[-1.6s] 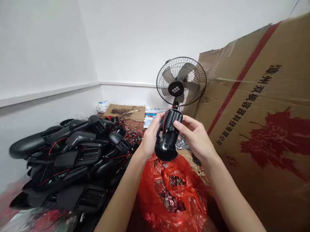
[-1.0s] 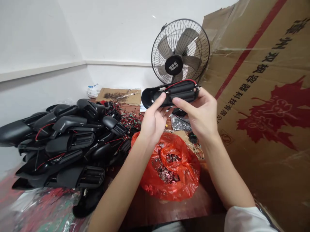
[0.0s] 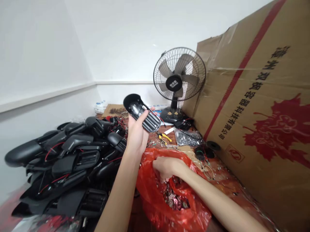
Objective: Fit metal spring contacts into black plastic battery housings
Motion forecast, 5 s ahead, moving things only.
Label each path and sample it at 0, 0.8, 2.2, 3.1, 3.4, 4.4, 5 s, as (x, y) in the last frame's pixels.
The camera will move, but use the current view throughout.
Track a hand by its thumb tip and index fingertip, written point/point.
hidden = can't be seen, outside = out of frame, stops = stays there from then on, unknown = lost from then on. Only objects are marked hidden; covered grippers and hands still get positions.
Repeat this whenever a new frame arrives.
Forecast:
black plastic battery housing: (141, 113) (158, 123) (176, 132) (173, 124) (166, 131) (170, 140) (172, 142)
left hand: (152, 110)/(141, 104) (157, 118)/(162, 117) unknown
right hand: (164, 186)/(164, 182) (180, 139)/(172, 133) (179, 115)/(178, 114) (185, 114)/(184, 113) (180, 118)/(179, 117) (178, 122)/(180, 122) (179, 123)/(177, 124)

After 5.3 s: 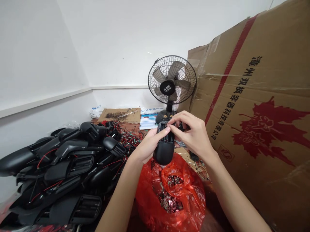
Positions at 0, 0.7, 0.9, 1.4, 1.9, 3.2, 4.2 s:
black plastic battery housing: (165, 143) (163, 143) (164, 144) (165, 143) (163, 142) (161, 144) (166, 149)
left hand: (173, 127)/(176, 128) (172, 124)/(177, 126) (170, 124)/(174, 125) (172, 123)/(175, 133) (168, 121)/(177, 129) (168, 122)/(178, 132) (178, 140)/(180, 133)
right hand: (172, 125)/(169, 126) (174, 124)/(170, 128) (173, 124)/(170, 128) (174, 125)/(172, 129) (175, 126)/(170, 119) (168, 126)/(160, 125) (167, 128)/(161, 128)

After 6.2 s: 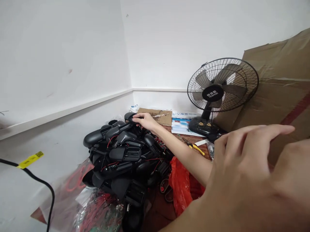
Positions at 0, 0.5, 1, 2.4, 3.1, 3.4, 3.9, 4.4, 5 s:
black plastic battery housing: hidden hidden hidden (224, 122) (228, 131) (232, 134) (231, 134) (229, 134) (209, 134)
right hand: (131, 118)/(132, 118) (132, 127)/(132, 123) (202, 128)/(199, 125) (231, 133)/(227, 121) (238, 133)/(229, 124) (237, 136)/(226, 126) (235, 136)/(225, 130) (232, 136)/(222, 129) (202, 189)/(198, 186)

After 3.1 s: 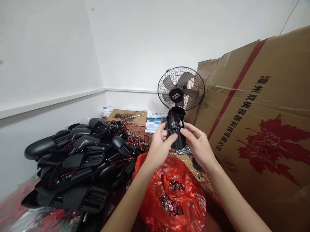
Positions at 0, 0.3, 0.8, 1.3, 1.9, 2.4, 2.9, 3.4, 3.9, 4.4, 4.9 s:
black plastic battery housing: (176, 128) (177, 130) (177, 130) (176, 130) (164, 131) (162, 134) (159, 148) (151, 144) (156, 151) (159, 147) (163, 151)
small metal spring contact: hidden hidden hidden hidden hidden hidden (150, 181) (160, 162) (172, 141) (169, 136) (171, 135)
left hand: (179, 133)/(173, 123) (182, 136)/(177, 125) (180, 137)/(176, 124) (180, 138)/(176, 125) (163, 134)/(158, 124) (160, 125)/(153, 117) (162, 124)/(164, 121) (158, 135)/(158, 126) (174, 145)/(173, 139) (172, 136)/(169, 130) (175, 144)/(170, 135)
right hand: (180, 129)/(177, 122) (178, 131)/(174, 124) (177, 132)/(174, 127) (176, 132)/(172, 126) (162, 180)/(159, 178) (157, 194)/(156, 193) (154, 195)/(153, 194) (167, 169)/(165, 169) (173, 147)/(175, 150) (170, 138)/(171, 137) (175, 138)/(172, 137)

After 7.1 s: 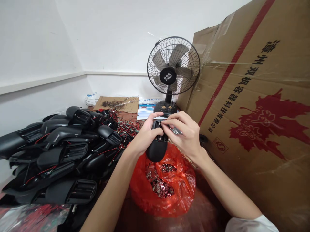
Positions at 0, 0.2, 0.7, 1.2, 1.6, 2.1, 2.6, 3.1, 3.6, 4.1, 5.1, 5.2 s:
black plastic battery housing: (157, 141) (157, 141) (157, 141) (158, 139) (159, 139) (159, 140) (160, 142) (161, 144) (163, 145) (162, 144) (161, 122) (163, 123)
left hand: (165, 133)/(164, 115) (165, 133)/(164, 115) (162, 124)/(162, 114) (161, 121)/(160, 111) (163, 123)/(161, 112) (170, 121)/(164, 111) (172, 122)/(167, 112) (173, 131)/(167, 111) (179, 132)/(170, 109) (175, 134)/(169, 110) (154, 113)/(148, 106) (157, 115)/(152, 107)
right hand: (166, 124)/(162, 125) (165, 124)/(163, 126) (164, 125)/(161, 127) (167, 121)/(165, 115) (165, 122)/(163, 121) (167, 123)/(166, 121) (167, 123)/(168, 124) (170, 123)/(169, 124) (166, 125)/(162, 124) (165, 125)/(162, 124) (163, 125)/(153, 120) (169, 121)/(155, 124)

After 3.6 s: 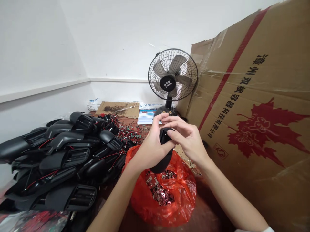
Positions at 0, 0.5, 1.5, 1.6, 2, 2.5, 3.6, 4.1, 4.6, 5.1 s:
black plastic battery housing: (163, 150) (162, 149) (161, 128) (163, 129) (163, 129) (160, 131) (146, 123) (121, 114) (66, 124) hidden
left hand: (179, 138)/(169, 116) (174, 139)/(169, 117) (154, 119)/(149, 112) (157, 121)/(152, 113) (154, 123)/(150, 116) (161, 140)/(158, 126) (153, 122)/(150, 120) (122, 122)/(122, 110) (60, 129)/(65, 116) unknown
right hand: (166, 131)/(162, 130) (165, 131)/(162, 130) (163, 131)/(153, 126) (168, 127)/(155, 130) (175, 120)/(156, 128) (168, 126)/(168, 120) (182, 130)/(182, 128) (176, 125)/(180, 123) unknown

